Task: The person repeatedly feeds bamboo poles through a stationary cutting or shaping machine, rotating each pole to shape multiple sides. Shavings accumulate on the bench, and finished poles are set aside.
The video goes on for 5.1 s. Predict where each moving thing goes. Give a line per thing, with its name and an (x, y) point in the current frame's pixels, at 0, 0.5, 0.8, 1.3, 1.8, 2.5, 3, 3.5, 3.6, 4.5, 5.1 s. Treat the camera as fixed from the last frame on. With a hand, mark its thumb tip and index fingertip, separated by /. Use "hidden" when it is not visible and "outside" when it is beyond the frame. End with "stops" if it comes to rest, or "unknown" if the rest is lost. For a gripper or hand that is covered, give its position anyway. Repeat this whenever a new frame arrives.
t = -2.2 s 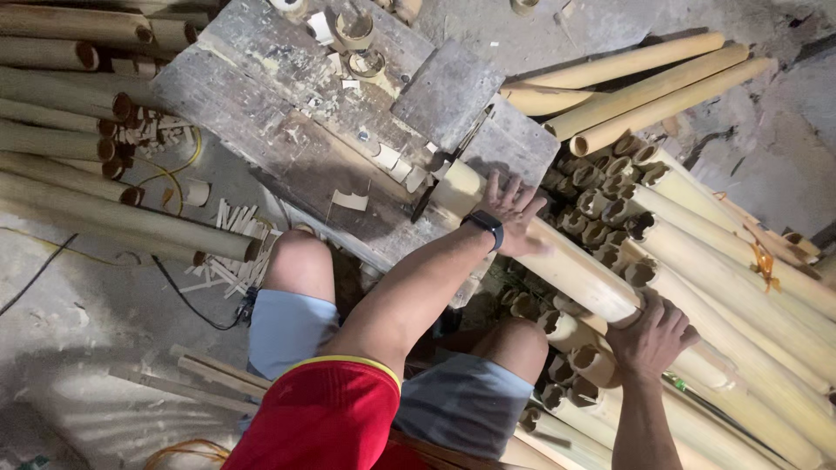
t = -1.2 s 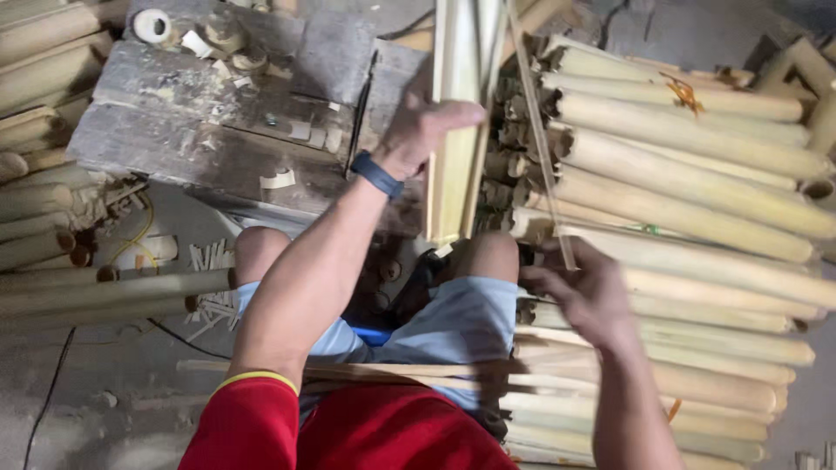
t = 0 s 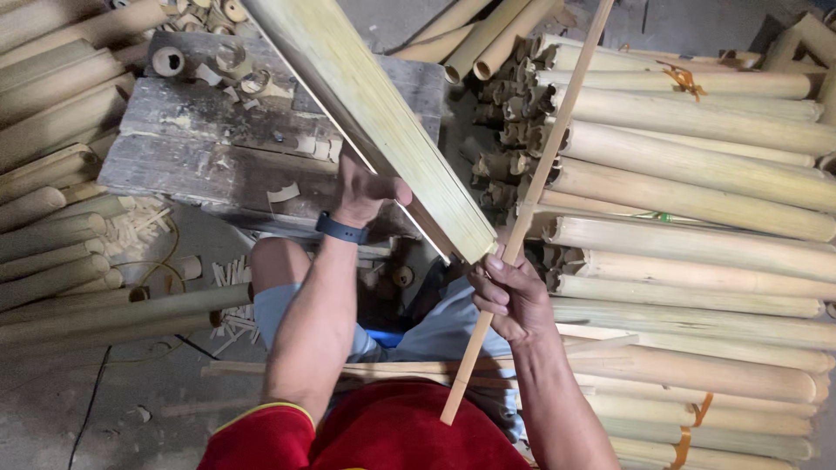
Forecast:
split bamboo pole: (359, 98) (370, 121) (344, 114) (351, 92) (546, 216) (530, 191) (540, 184) (557, 141) (576, 49) (393, 265) (382, 248)
thin bamboo measuring stick: (529, 202) (523, 237) (549, 222) (665, 189) (738, 190) (573, 228) (577, 206) (629, 190) (635, 202) (522, 189) (444, 234)
left hand: (406, 198)/(399, 112) (375, 175)/(374, 123) (369, 164)/(374, 111) (379, 116)/(369, 66) (462, 206)/(506, 177) (461, 177)/(464, 155) (461, 177)/(463, 158) (451, 185)/(447, 161) (474, 171)/(446, 150) (265, 255)/(280, 232) (251, 229)/(262, 206)
right hand: (494, 263)/(493, 255) (489, 284)/(479, 282) (473, 274)/(473, 283) (575, 232)/(584, 226) (611, 271)/(633, 189) (568, 230)/(591, 174) (585, 214)/(589, 172) (649, 190)/(689, 159) (681, 199)/(717, 196) (497, 191)/(496, 184) (447, 236)/(450, 221)

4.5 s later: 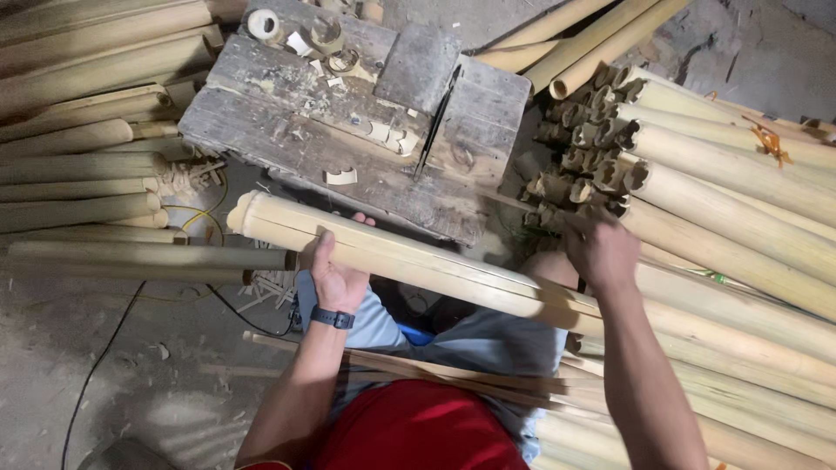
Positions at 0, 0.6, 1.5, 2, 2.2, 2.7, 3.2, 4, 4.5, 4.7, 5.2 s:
split bamboo pole: (444, 272) (438, 253) (420, 285) (423, 285) (422, 281) (462, 261) (559, 222) (560, 218) (572, 213) stops
thin bamboo measuring stick: (588, 225) (503, 253) (436, 281) (440, 279) (439, 275) (483, 254) hidden hidden (583, 195) (589, 196) (591, 209)
left hand: (328, 236)/(343, 217) (318, 209)/(328, 188) (313, 243)/(307, 222) (325, 247)/(315, 224) (328, 241)/(318, 223) (381, 206)/(376, 200) (496, 230)/(503, 193) (509, 225)/(504, 176) (511, 212)/(514, 173) (518, 218)/(512, 167) (506, 213)/(506, 174)
right hand: (562, 221)/(561, 214) (506, 255)/(511, 241) (483, 305)/(487, 286) (493, 308)/(493, 285) (500, 308)/(498, 283) (515, 296)/(526, 251) (566, 252)/(587, 209) (569, 253)/(588, 205) (590, 246)/(613, 217) (589, 239)/(610, 205) (595, 250)/(618, 206)

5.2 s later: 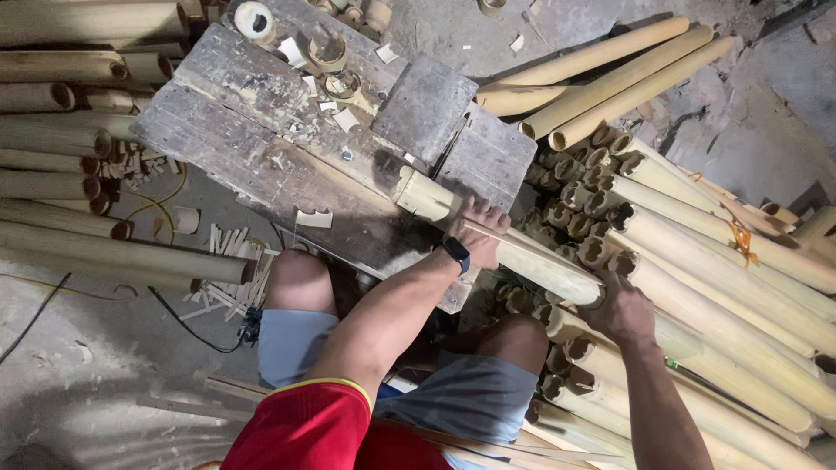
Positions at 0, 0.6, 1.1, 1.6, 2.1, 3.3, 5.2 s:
split bamboo pole: (555, 272) (560, 261) (555, 265) (545, 266) (542, 267) (519, 289) hidden
thin bamboo measuring stick: (575, 270) (586, 256) (586, 262) (576, 270) (581, 270) (562, 291) outside
left hand: (492, 259)/(499, 220) (500, 222)/(514, 199) (496, 236)/(514, 208) (486, 257)/(494, 217) (496, 234)/(513, 206) (375, 215)/(347, 197) unknown
right hand: (571, 309)/(599, 268) (585, 306)/(605, 285) (579, 304)/(602, 277) (566, 310)/(597, 265) (578, 314)/(586, 279) (563, 335)/(589, 306) outside

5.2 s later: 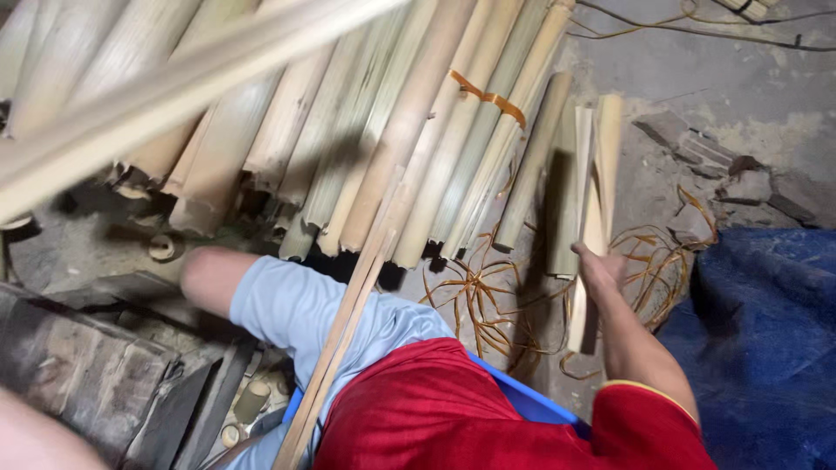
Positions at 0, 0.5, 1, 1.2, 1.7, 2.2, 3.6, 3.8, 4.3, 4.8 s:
split bamboo pole: hidden (271, 186) (300, 279) (288, 301) (361, 284) (354, 306) (66, 226) (71, 217) (127, 145) (485, 66)
thin bamboo measuring stick: (601, 215) (494, 189) (351, 154) (419, 120) (498, 138) (576, 204) (94, 193) (107, 185) (109, 161) (506, 105)
broad split bamboo slats: (590, 222) (533, 185) stops
narrow pale bamboo strip: hidden (287, 154) (296, 145) (331, 142) (410, 209) (556, 90) hidden hidden hidden hidden
right hand: (575, 243)/(594, 248) (503, 102)/(517, 85) (373, 117)/(358, 108) (439, 99)/(414, 101) (466, 203)/(478, 212) (574, 144)/(575, 164) (65, 195)/(82, 183) (93, 182)/(112, 160) (109, 164)/(126, 139) (489, 94)/(499, 107)

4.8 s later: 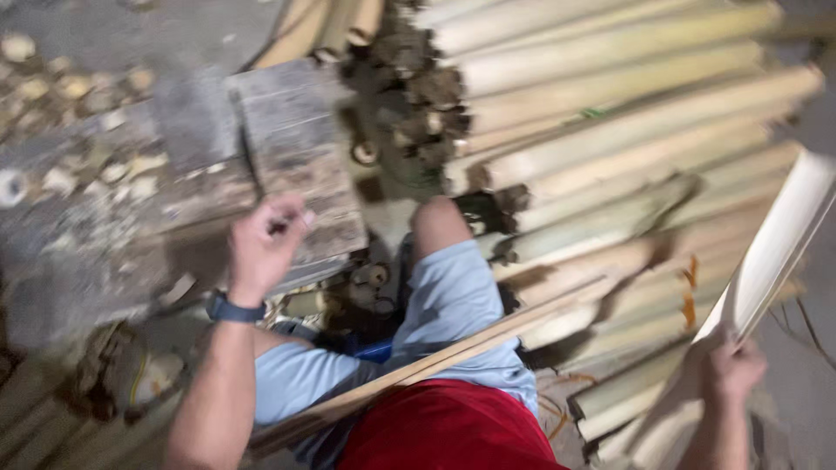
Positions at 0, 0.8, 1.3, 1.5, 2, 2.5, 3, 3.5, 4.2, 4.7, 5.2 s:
thin bamboo measuring stick: (725, 339) (712, 360) (672, 313) (649, 303) (489, 211) (487, 195) hidden hidden hidden hidden (445, 88)
pale bamboo pole with pinkish-brown end: (647, 163) (647, 163) (641, 167) (645, 168) (484, 220) (483, 204) (464, 141) (455, 133) (453, 132) (454, 122) (451, 117)
greenish pale bamboo pole: (640, 128) (628, 142) (583, 151) (583, 151) (583, 151) hidden hidden hidden hidden hidden hidden
left hand: (305, 215)/(297, 199) (491, 195)/(477, 151) (529, 205)/(510, 211) (527, 206)/(515, 210) (326, 276)/(318, 255) (352, 264)/(307, 221) (375, 195)/(351, 155) (365, 182)/(338, 139) (372, 173)/(354, 133) (358, 169)/(341, 125) (360, 170)/(337, 125)
right hand: (722, 320)/(713, 333) (708, 382)/(697, 385) (672, 356)/(679, 345) (658, 321)/(662, 307) (499, 223)/(490, 202) (500, 214)/(495, 176) (443, 167)/(430, 130) (436, 168)/(440, 127) (436, 163)/(440, 123) (421, 163)/(449, 116) (416, 151)/(422, 102)

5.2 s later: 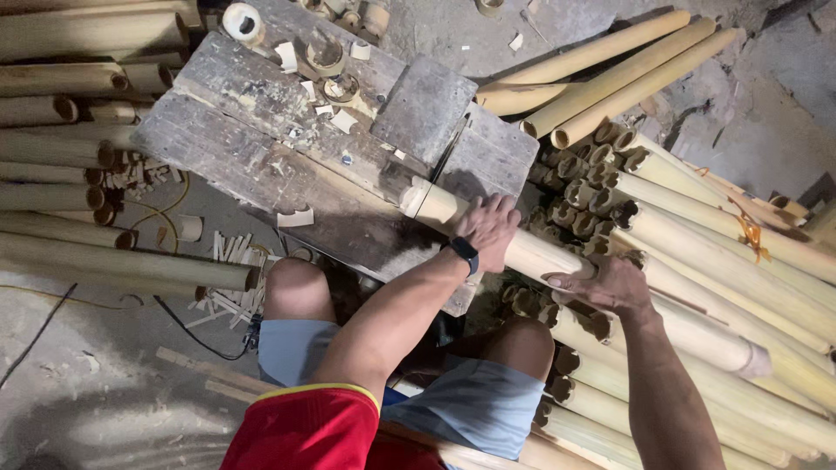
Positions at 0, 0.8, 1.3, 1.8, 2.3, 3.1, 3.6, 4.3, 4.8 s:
thin bamboo measuring stick: (614, 272) (599, 306) (600, 328) (559, 353) (559, 376) (532, 282) hidden hidden hidden
pale bamboo pole with pinkish-brown end: (581, 277) (573, 331) (573, 349) (559, 356) (554, 366) (530, 296) (543, 276) (544, 267) (542, 260)
left hand: (490, 256)/(508, 213) (407, 230)/(409, 235) (459, 306)/(444, 207) (476, 306)/(450, 267) (464, 331)/(442, 311) (513, 251)/(515, 228) (489, 269)/(486, 252) (504, 268)/(513, 221) (497, 254)/(513, 217)
right hand: (548, 288)/(584, 260) (568, 318)/(586, 330) (600, 350)/(610, 334) (581, 361)/(582, 334) (577, 381)/(554, 358) (586, 368)/(582, 326) (585, 321)/(598, 286) (581, 316)/(602, 273) (578, 311)/(612, 275)

